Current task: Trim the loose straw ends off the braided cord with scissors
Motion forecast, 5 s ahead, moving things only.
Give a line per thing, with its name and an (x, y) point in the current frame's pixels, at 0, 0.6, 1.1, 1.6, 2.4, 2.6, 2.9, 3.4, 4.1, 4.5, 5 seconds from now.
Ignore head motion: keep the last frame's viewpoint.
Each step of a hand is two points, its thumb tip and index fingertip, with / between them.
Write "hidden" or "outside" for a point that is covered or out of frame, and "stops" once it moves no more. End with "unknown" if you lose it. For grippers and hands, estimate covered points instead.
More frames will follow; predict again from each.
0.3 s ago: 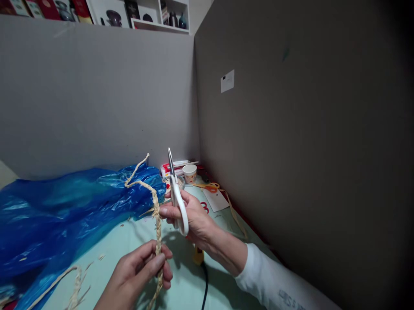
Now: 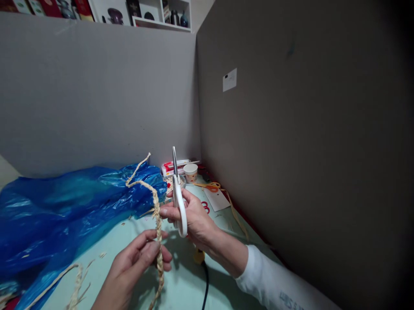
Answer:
white-handled scissors: (177, 189) (163, 199) (161, 214) (162, 211) (161, 216) (163, 212) (168, 196) (167, 195) (166, 211) stops
braided straw cord: (158, 227) (138, 231) (119, 233) (120, 233) (121, 235) (123, 234) (127, 230) (132, 229) (124, 229) (122, 227) (121, 227)
left hand: (163, 237)/(164, 236) (144, 231)/(141, 220) (127, 226)/(121, 216) (130, 221)/(127, 214) (134, 228)/(122, 217) (132, 227)/(122, 214) (135, 226)/(134, 216) (137, 231)/(131, 218) (132, 223)/(124, 217) stops
right hand: (156, 217)/(169, 198) (142, 233)/(161, 205) (177, 219)/(165, 208) (182, 211)/(165, 197) (180, 215)/(166, 203) (184, 216)/(167, 206) (169, 211)/(164, 202) (161, 220)/(165, 203) (189, 219)/(171, 205) (190, 216)/(172, 203) (190, 214)/(173, 207)

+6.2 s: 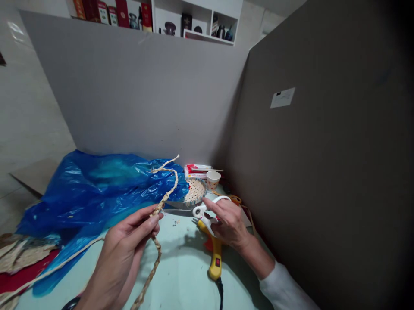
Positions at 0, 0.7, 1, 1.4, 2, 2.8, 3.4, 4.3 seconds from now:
white-handled scissors: (199, 212) (197, 213) (196, 214) (193, 217) (192, 217) (191, 217) (200, 204) (197, 199)
braided straw cord: (156, 216) (158, 215) (158, 215) (156, 217) (154, 217) (155, 218) (156, 215) (178, 233)
left hand: (165, 215)/(160, 206) (168, 215)/(162, 206) (169, 216)/(162, 208) (168, 219)/(161, 210) (165, 217)/(160, 210) (164, 217)/(161, 211) (165, 214)/(160, 207) (181, 227)/(177, 237)
right hand: (213, 214)/(201, 201) (214, 219)/(199, 205) (214, 217)/(198, 206) (212, 221)/(197, 209) (211, 226)/(195, 213) (211, 225)/(196, 212) (202, 216)/(198, 201) (182, 229)/(193, 204)

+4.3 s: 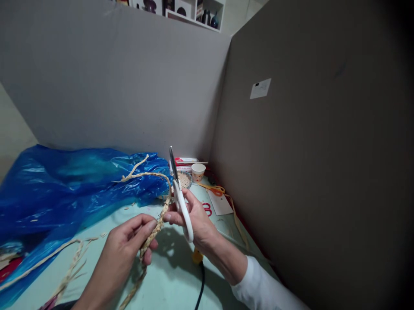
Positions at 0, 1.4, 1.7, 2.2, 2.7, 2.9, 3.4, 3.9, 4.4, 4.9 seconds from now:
white-handled scissors: (178, 191) (177, 204) (172, 209) (172, 210) (173, 208) (173, 207) (182, 201) (179, 206) (177, 208) (187, 188)
braided straw cord: (158, 226) (125, 209) (123, 213) (133, 222) (131, 223) (133, 222) (123, 216) (124, 216) (130, 217) (134, 211)
left hand: (161, 220)/(158, 229) (135, 198)/(135, 203) (130, 197)/(129, 201) (143, 210)/(141, 212) (141, 208)/(135, 209) (140, 209)/(139, 210) (131, 204)/(131, 205) (134, 208)/(132, 204) (140, 208)/(138, 206) (139, 209)/(136, 207)
right hand: (160, 221)/(175, 196) (185, 213)/(179, 198) (186, 214)/(174, 200) (185, 211)/(176, 197) (189, 210)/(177, 196) (189, 210)/(177, 196) (197, 204)/(185, 191) (192, 207)/(181, 195) (189, 208)/(180, 195) (190, 200)/(185, 191)

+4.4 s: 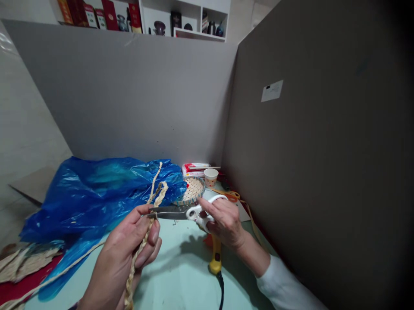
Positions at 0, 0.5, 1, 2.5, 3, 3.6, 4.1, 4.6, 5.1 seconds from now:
white-handled scissors: (193, 214) (202, 194) (194, 195) (197, 193) (182, 214) (184, 209) (184, 212) (186, 210) (203, 190)
braided straw cord: (151, 222) (155, 216) (173, 222) (173, 221) (155, 211) (158, 208) (158, 215) (159, 205) (169, 217)
left hand: (160, 213)/(157, 211) (159, 215)/(156, 212) (174, 223)/(174, 231) (178, 231)/(175, 228) (161, 220)/(159, 218) (169, 221)/(162, 215) (167, 223)/(160, 212) (162, 220)/(156, 214) (175, 226)/(170, 216)
right hand: (205, 214)/(196, 201) (205, 206)/(199, 197) (178, 224)/(187, 200) (181, 222)/(190, 200) (205, 222)/(186, 203) (209, 218)/(190, 201) (209, 220)/(191, 209) (207, 215)/(188, 199) (188, 209)/(191, 190)

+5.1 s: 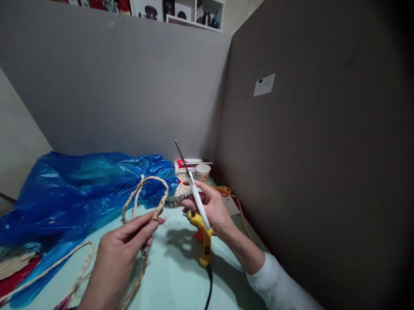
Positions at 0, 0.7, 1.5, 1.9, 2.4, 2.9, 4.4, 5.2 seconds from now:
white-handled scissors: (193, 185) (193, 183) (191, 187) (178, 205) (178, 207) (187, 188) (194, 179) (188, 184)
braided straw cord: (157, 214) (168, 222) (150, 211) (138, 217) (137, 215) (139, 206) (169, 227) (169, 228)
left hand: (163, 222)/(159, 212) (165, 222)/(165, 230) (152, 218)/(146, 213) (143, 214)/(138, 205) (145, 215)/(139, 209) (144, 210)/(139, 207) (169, 229)/(171, 246) (169, 230)/(167, 233)
right hand: (177, 205)/(181, 186) (175, 206)/(183, 192) (187, 204)/(188, 189) (198, 210)/(182, 196) (200, 208)/(183, 198) (187, 203)/(186, 191) (179, 202)/(187, 186) (174, 211)/(181, 191)

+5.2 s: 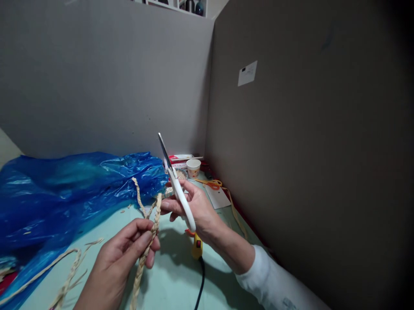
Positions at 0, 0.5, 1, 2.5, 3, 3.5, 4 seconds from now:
white-handled scissors: (174, 180) (184, 176) (189, 176) (190, 170) (190, 176) stops
braided straw cord: (155, 226) (162, 225) (162, 222) (158, 217) (156, 219) (159, 218) (152, 213)
left hand: (155, 228)/(155, 231) (161, 231)/(160, 237) (160, 232)/(154, 254) (154, 229)/(154, 227) (156, 226)/(154, 228) (154, 227)/(154, 234) (151, 221)/(151, 227)
right hand: (158, 209)/(167, 188) (164, 198)/(178, 177) (167, 192)/(182, 178) (169, 193)/(183, 175) (170, 191)/(184, 180) (168, 193)/(178, 188) (173, 189)/(181, 186)

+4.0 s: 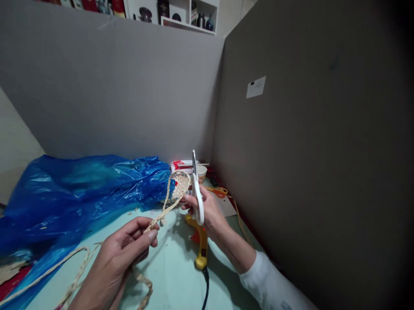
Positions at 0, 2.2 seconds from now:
white-handled scissors: (197, 185) (177, 201)
right hand: (181, 194)/(188, 191) (189, 210)/(177, 202)

